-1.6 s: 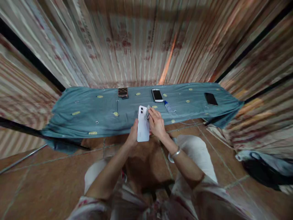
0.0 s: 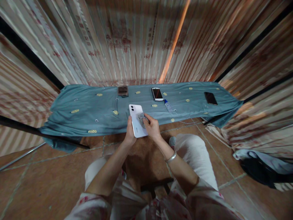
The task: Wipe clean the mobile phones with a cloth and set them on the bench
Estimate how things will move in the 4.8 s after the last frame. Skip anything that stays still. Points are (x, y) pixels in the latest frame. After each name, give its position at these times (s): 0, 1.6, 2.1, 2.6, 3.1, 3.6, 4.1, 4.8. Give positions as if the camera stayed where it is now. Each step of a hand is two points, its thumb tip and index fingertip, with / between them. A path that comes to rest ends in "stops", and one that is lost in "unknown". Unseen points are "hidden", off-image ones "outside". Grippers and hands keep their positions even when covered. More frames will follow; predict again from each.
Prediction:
pale lavender smartphone: (138, 121) (136, 120) (143, 116) (141, 117) (144, 120) (143, 124) (140, 126) (136, 123)
small white wiping cloth: (142, 118) (139, 130) (151, 129) (149, 131) (151, 121) (146, 112) (134, 114) (137, 110)
left hand: (131, 117)/(139, 113) (131, 115)/(138, 117) (132, 114)/(134, 113) (135, 114)/(140, 114) (138, 115)/(142, 118) (140, 118)/(142, 120) (136, 120)/(137, 120) (132, 116)/(133, 116)
right hand: (143, 119)/(142, 114) (142, 134)/(139, 124) (152, 126)/(150, 122) (148, 129)/(146, 128) (150, 120)/(148, 118) (149, 110)/(143, 107) (138, 120)/(131, 113) (142, 114)/(134, 106)

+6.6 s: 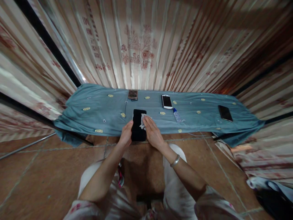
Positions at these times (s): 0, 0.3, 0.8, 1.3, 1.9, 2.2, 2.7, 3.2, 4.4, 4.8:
pale lavender smartphone: (139, 125) (140, 128) (141, 130) (139, 125) (134, 122) (137, 123) (141, 123) (145, 125) (141, 133) (147, 139)
small white wiping cloth: (143, 121) (145, 116) (139, 116) (144, 118) (140, 134) (144, 131) (147, 122) hidden (142, 131) (146, 124)
left hand: (135, 120)/(136, 119) (137, 122)/(138, 120) (138, 123)/(140, 122) (134, 120)/(136, 118) (128, 118)/(130, 117) (131, 118)/(133, 118) (136, 120)/(139, 120) (144, 122)/(141, 118) (134, 121)/(147, 124) (141, 124)/(146, 121)
right hand: (148, 128)/(142, 118) (147, 123)/(141, 114) (144, 120)/(138, 111) (146, 120)/(143, 116) (142, 135)/(139, 130) (143, 131)/(140, 130) (146, 121)/(144, 119) unknown

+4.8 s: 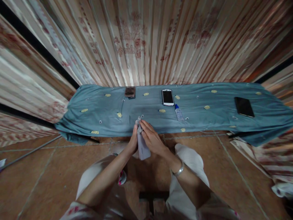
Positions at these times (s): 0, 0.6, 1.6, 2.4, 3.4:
pale lavender smartphone: (143, 141) (140, 137) (146, 138) hidden (136, 131)
small white wiping cloth: (139, 125) (139, 119) (143, 119) (144, 120) (136, 136)
left hand: (136, 125)/(142, 122) (134, 122)/(146, 124) (142, 121)/(153, 122) unknown
right hand: (142, 132)/(138, 122) (143, 125)/(138, 115) (148, 126)/(143, 115) (148, 127)/(144, 116) (140, 143)/(132, 132)

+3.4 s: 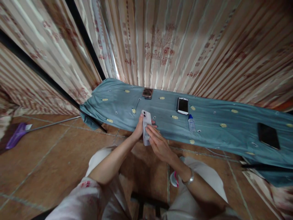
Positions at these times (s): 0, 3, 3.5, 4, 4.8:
pale lavender smartphone: (147, 128) (157, 136) (155, 133) (154, 133) (152, 132)
small white wiping cloth: (147, 131) (162, 120) (160, 123) (159, 129) (159, 131)
left hand: (142, 114)/(153, 119) (153, 121)/(166, 128) (150, 117)/(161, 121) unknown
right hand: (150, 138)/(144, 127) (164, 121)/(160, 115) (162, 124)/(159, 117) (159, 127)/(156, 120) (158, 128)/(155, 125)

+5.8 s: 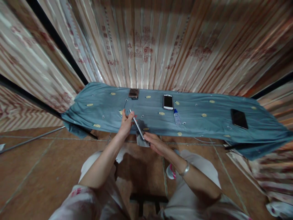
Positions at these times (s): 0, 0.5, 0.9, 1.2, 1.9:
pale lavender smartphone: (137, 125) (141, 119) (141, 118) (137, 119) (133, 120)
small white wiping cloth: (142, 141) (144, 136) (146, 136) (143, 139) (139, 126)
left hand: (133, 112)/(125, 109) (126, 106)/(128, 106) (130, 110)/(144, 111) (126, 110)/(142, 110) (122, 113)/(138, 113)
right hand: (143, 136)/(139, 137) (148, 128)/(143, 129) (153, 122)/(142, 126) (147, 126)/(141, 130) (142, 134)/(137, 127)

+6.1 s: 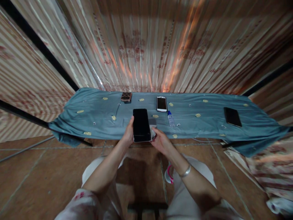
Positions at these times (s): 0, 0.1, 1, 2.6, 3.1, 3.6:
pale lavender smartphone: (141, 125) (142, 126) (144, 136) hidden (144, 136) hidden
small white wiping cloth: (153, 131) (152, 130) (145, 124) (146, 121) (146, 121) (148, 121)
left hand: (134, 117)/(144, 118) (135, 118)/(145, 119) (139, 122)/(150, 123) unknown

